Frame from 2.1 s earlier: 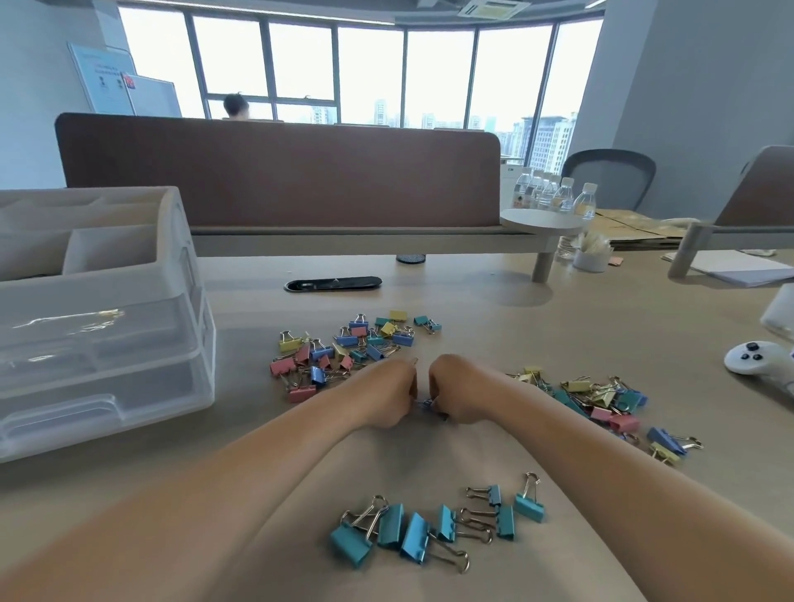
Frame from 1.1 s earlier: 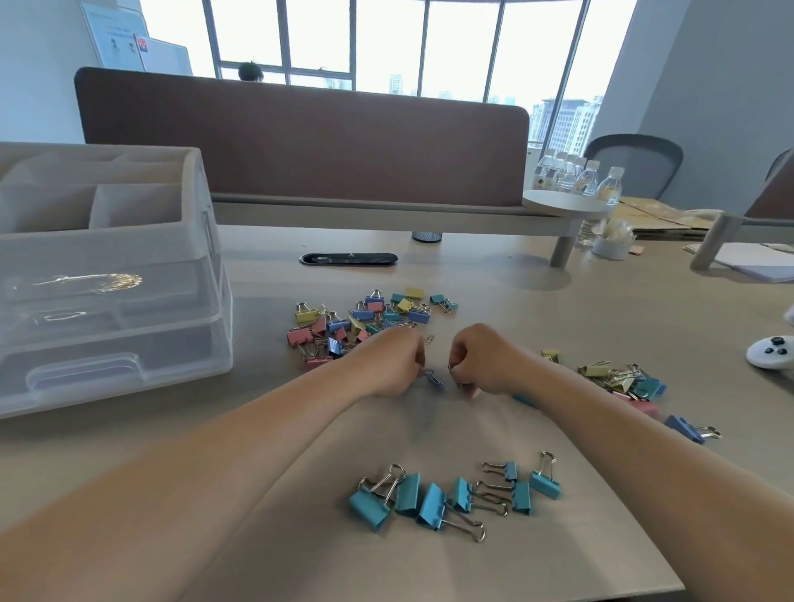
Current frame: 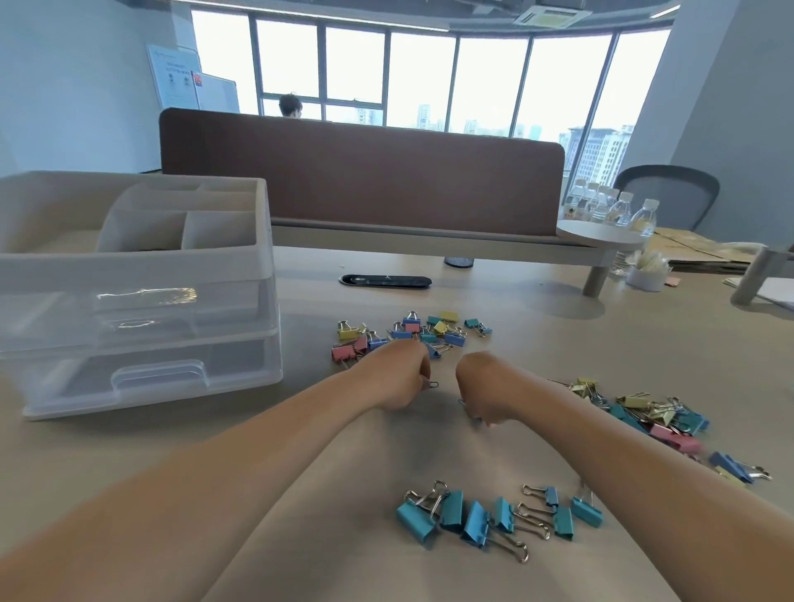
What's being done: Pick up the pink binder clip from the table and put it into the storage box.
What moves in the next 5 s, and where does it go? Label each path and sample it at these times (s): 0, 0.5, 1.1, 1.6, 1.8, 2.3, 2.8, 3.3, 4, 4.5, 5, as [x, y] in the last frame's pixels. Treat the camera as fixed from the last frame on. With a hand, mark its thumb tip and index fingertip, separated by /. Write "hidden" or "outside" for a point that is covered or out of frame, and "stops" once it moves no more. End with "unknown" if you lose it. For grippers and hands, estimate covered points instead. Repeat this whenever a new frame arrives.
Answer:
large pink binder clip: [363, 379] [363, 379] [363, 379] [363, 379] [363, 379] [363, 379] [363, 379] [368, 381] [376, 409] [390, 419] [405, 463]
large blue binder clip: [376, 365] [376, 365] [376, 365] [376, 365] [376, 365] [376, 365] [376, 365] [375, 366] [403, 370] [421, 412] [433, 457]
left hand: [427, 376]/[429, 377] [350, 336]/[361, 335] [179, 220]/[184, 224] [193, 208]/[212, 219] [190, 206]/[206, 217] [335, 303]/[334, 313] [371, 378]/[355, 371] [374, 381]/[364, 378] [382, 404]/[377, 396] [391, 418]/[391, 407] [409, 439]/[416, 442]
right hand: [475, 414]/[480, 411] [400, 352]/[400, 360] [236, 219]/[231, 220] [233, 215]/[226, 214] [234, 213]/[227, 218] [362, 291]/[359, 296] [391, 360]/[377, 349] [380, 362]/[374, 359] [402, 377]/[399, 363] [415, 419]/[414, 396] [444, 419]/[426, 436]

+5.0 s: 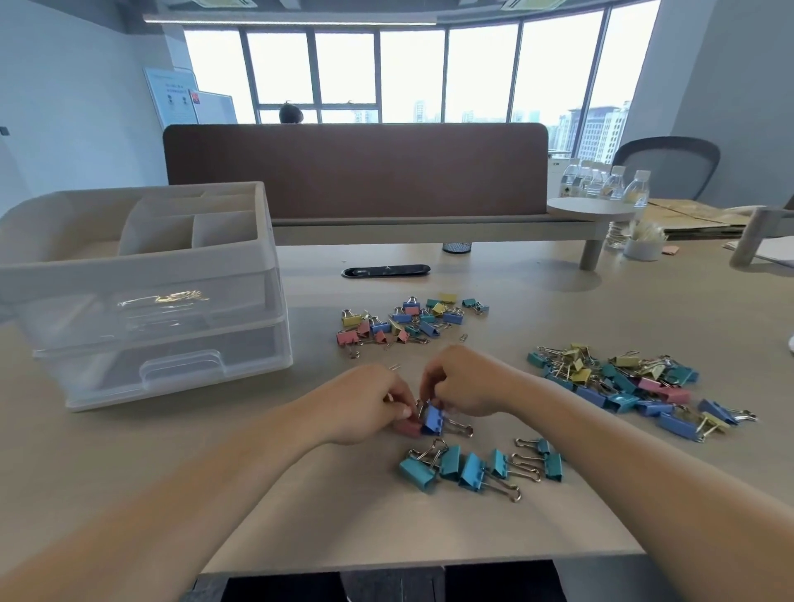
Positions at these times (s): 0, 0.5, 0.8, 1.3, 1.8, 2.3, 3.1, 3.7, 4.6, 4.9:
pair of pink binder clips: [351, 335] [351, 335] [351, 335] [351, 335] [357, 340] [360, 341] [364, 335] [456, 363] [466, 402] [466, 402]
blue and pink binder clips: [381, 328] [381, 328] [381, 328] [381, 328] [377, 332] [375, 339] [383, 332] [482, 382] [501, 398] [501, 398]
left hand: [410, 404]/[416, 408] [371, 352]/[369, 340] [355, 335]/[347, 323] [349, 337]/[348, 333] [351, 339]/[349, 334] [351, 344]/[352, 341] [355, 339]/[349, 331] [458, 366]/[443, 362] [418, 345]/[404, 322] [407, 340]/[400, 327]
right hand: [442, 386]/[426, 402] [420, 350]/[409, 346] [398, 325]/[388, 314] [384, 327]/[370, 320] [384, 328]/[373, 319] [382, 333]/[368, 326] [389, 327]/[380, 332] [483, 379]/[478, 371] [442, 330]/[431, 330] [432, 325]/[431, 321]

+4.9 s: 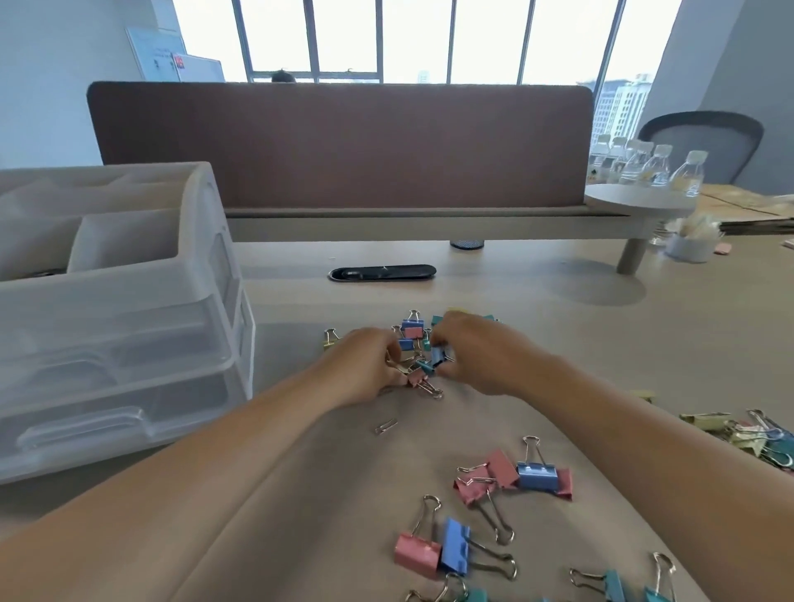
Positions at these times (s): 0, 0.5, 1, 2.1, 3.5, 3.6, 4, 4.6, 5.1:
bunch of teal, blue and pink binder clips: [432, 360] [430, 359] [426, 353] [495, 379] [543, 451] [549, 461] [564, 475] stops
left hand: [406, 378]/[398, 359] [381, 348]/[380, 345] [372, 343]/[370, 341] [419, 365]/[421, 368] [496, 471]/[496, 467] [505, 485]/[502, 484] [512, 469]/[501, 489] [413, 395]/[421, 399] [388, 431]/[376, 370]
right hand: [440, 360]/[439, 353] [430, 354]/[416, 354] [422, 360]/[427, 353] [487, 366]/[498, 385] [541, 466]/[552, 450] [552, 477]/[549, 454] [561, 445]/[540, 432] [503, 429]/[500, 422] [440, 395]/[442, 387]

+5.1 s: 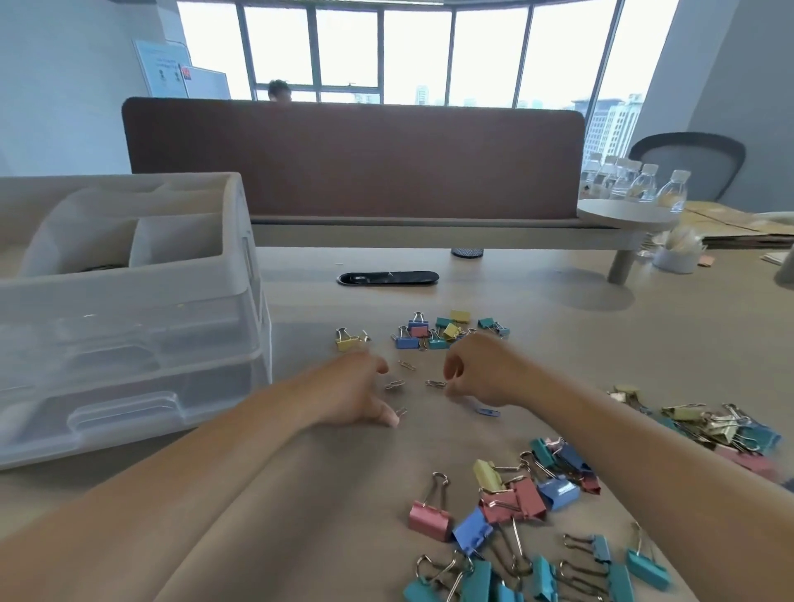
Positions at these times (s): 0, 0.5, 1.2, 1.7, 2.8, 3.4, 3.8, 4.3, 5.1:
yellow binder clip: [349, 343] [349, 343] [349, 343] [350, 341] [550, 369] [572, 420] stops
bunch of blue and yellow binder clips: hidden hidden hidden hidden [469, 338] [469, 338] [469, 338] [459, 328] [461, 322]
left hand: [399, 418]/[386, 365] [365, 367]/[374, 368] [346, 372]/[371, 369] [324, 350]/[343, 355] [468, 361]/[477, 368] [496, 402]/[495, 396] [485, 405]/[479, 405] [430, 345]/[426, 332] [416, 329]/[417, 324]
right hand: [445, 387]/[447, 380] [415, 358]/[410, 361] [397, 347]/[378, 350] [339, 352]/[336, 344] [527, 349]/[528, 357] [547, 411]/[552, 401] [511, 379]/[513, 381] [460, 340]/[451, 315] [458, 337]/[449, 324]

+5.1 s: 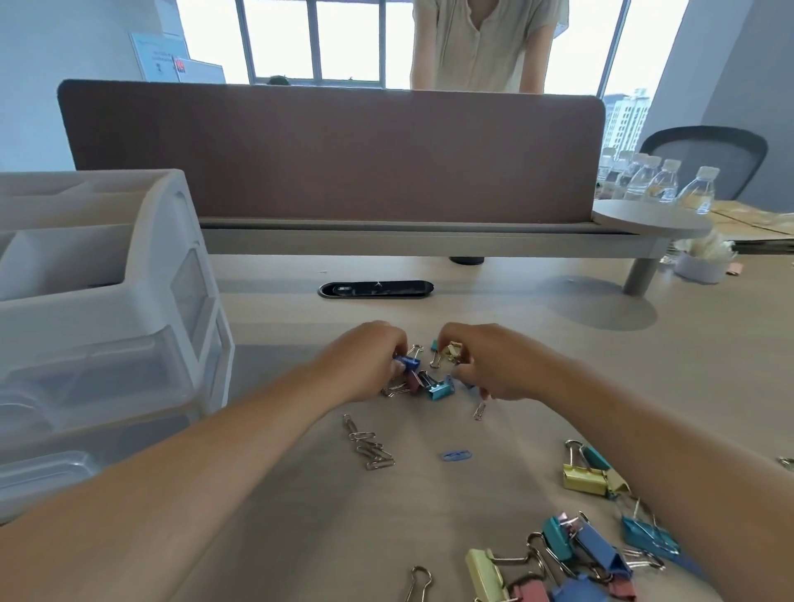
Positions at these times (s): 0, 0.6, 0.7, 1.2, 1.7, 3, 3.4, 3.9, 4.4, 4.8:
bunch of blue and yellow binder clips: [454, 353] [488, 353] [497, 352] [522, 370] [570, 399] hidden hidden hidden hidden hidden
blue binder clip: [407, 362] [431, 367] [436, 368] [463, 374] [526, 445] [544, 497] stops
small blue binder clip: [417, 368] [417, 368] [417, 368] [417, 368] [417, 368] [408, 361] [398, 356] [377, 346] [408, 354] [506, 414]
small pink and teal binder clips: [428, 386] [428, 386] [428, 386] hidden hidden [430, 381] [423, 378] [414, 378] [487, 359] [552, 413]
left hand: [401, 357]/[403, 350] [408, 323]/[422, 327] [421, 326]/[437, 330] [459, 352]/[476, 356] [538, 423]/[547, 420] [420, 378]/[418, 357] [397, 360]/[397, 343] [375, 352]/[375, 348] [408, 358]/[408, 345] [503, 416]/[503, 405]
right hand: [451, 367]/[440, 351] [476, 340]/[477, 334] [486, 340]/[486, 337] [517, 351]/[506, 352] [542, 400]/[536, 385] [418, 395]/[420, 375] [443, 370]/[437, 351] [417, 380]/[426, 378] [480, 365]/[496, 361] [547, 419]/[565, 414]

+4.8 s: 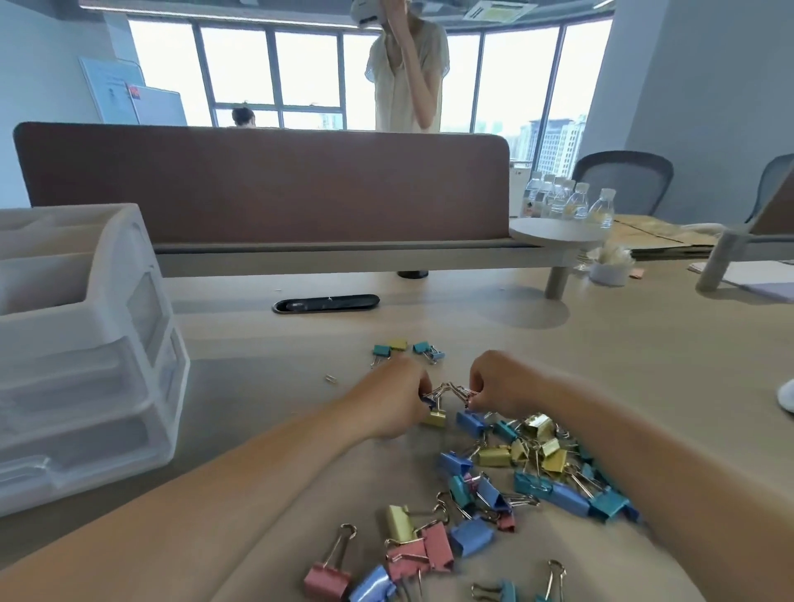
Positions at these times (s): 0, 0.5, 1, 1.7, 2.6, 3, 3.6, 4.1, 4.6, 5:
small blue binder clip: [428, 400] [440, 414] [451, 429] stops
small pink and teal binder clips: [471, 398] [491, 407] [511, 416] [511, 416] hidden hidden hidden hidden hidden hidden
small yellow and teal binder clips: [391, 348] [391, 348] [391, 348] [418, 352] hidden hidden hidden hidden hidden hidden
left hand: [425, 401]/[428, 393] [480, 421]/[478, 407] [377, 346]/[388, 330] [417, 358]/[419, 340] [407, 386]/[409, 379] [397, 398]/[397, 399] [323, 399]/[324, 404] [316, 412]/[314, 415] [313, 383]/[331, 362] [305, 397]/[330, 394]
right hand: [465, 403]/[482, 399] [502, 384]/[501, 396] [444, 354]/[431, 339] [440, 367]/[436, 354] [434, 381]/[433, 376] [422, 380]/[414, 381] [368, 372]/[387, 381] [364, 401]/[360, 404] [344, 390]/[348, 386] [370, 407]/[362, 415]

